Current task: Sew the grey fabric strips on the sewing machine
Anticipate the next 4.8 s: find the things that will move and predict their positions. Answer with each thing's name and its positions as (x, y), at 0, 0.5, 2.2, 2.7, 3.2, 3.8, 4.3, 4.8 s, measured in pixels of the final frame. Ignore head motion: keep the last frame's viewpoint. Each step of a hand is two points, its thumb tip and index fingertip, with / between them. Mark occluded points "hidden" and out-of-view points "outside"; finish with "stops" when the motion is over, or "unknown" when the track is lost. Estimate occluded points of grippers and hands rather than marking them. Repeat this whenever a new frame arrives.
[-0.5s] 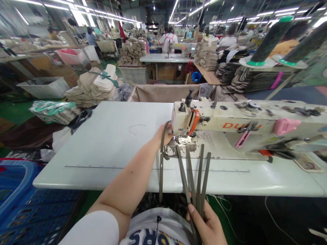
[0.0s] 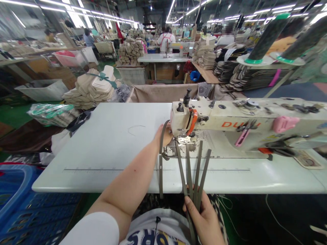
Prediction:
chain of sewn grey strips: (161, 151) (161, 151) (169, 150) (167, 147) (163, 149) (159, 151) (162, 151) (162, 152)
left hand: (174, 131)/(177, 129) (173, 131)/(178, 129) (174, 148)/(175, 129) (172, 140)/(173, 130) unknown
right hand: (187, 194)/(185, 193) (185, 191)/(186, 193) (191, 199)/(186, 195) (192, 198)/(187, 197) (190, 196)/(189, 191) (187, 188)/(188, 189) stops

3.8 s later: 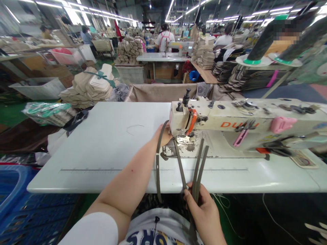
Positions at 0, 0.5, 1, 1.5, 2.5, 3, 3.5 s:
handful of grey fabric strips: (196, 185) (195, 184) (195, 185) (196, 189) (198, 190) (198, 192) (189, 188)
chain of sewn grey strips: (158, 151) (161, 151) (161, 152) (166, 154) (157, 153) (163, 153) (162, 153)
left hand: (174, 132)/(178, 128) (171, 130)/(175, 125) (173, 142)/(175, 128) (173, 148)/(173, 126) (173, 144)/(173, 127) (170, 138)/(173, 129) (173, 133)/(179, 125)
right hand: (186, 188)/(186, 188) (185, 187)/(186, 188) (185, 188)/(187, 188) (194, 191)/(187, 196) (194, 195)/(188, 195) (196, 200)/(190, 201) (186, 194)/(181, 198)

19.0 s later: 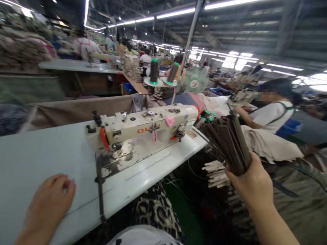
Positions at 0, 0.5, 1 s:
thick bundle of grey fabric strips: (230, 144) (155, 160) (158, 141)
left hand: (74, 178)/(72, 181) (70, 181)/(68, 187) (68, 181)/(67, 187)
right hand: (227, 163)/(243, 150) (173, 162)/(164, 151) (167, 152)/(168, 142)

